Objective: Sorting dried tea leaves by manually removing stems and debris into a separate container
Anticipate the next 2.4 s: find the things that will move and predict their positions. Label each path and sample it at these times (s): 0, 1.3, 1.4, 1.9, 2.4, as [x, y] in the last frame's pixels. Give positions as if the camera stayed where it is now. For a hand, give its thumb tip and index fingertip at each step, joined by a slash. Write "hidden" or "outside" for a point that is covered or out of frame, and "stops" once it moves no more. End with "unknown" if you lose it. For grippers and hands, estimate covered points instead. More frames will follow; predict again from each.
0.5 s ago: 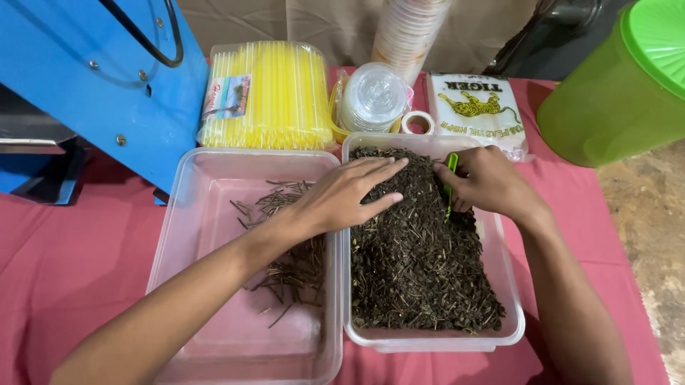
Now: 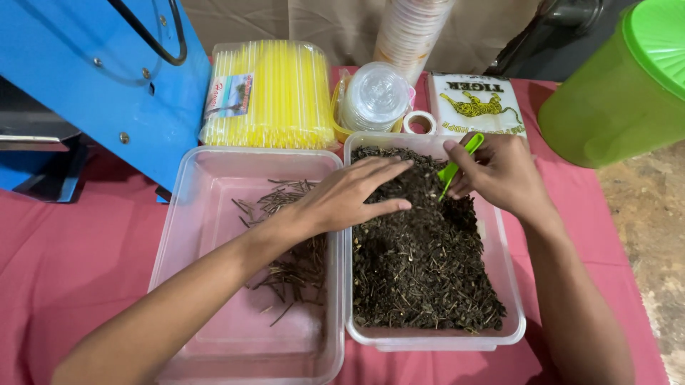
left hand: [407, 208]/[410, 163] [374, 153]/[388, 124] [375, 149]/[388, 119] [382, 154]/[396, 144] [367, 176]/[389, 166]
right hand: [447, 152]/[452, 178] [419, 171]/[412, 147] [397, 192]/[394, 160] [391, 201]/[385, 193] [423, 173]/[419, 167]

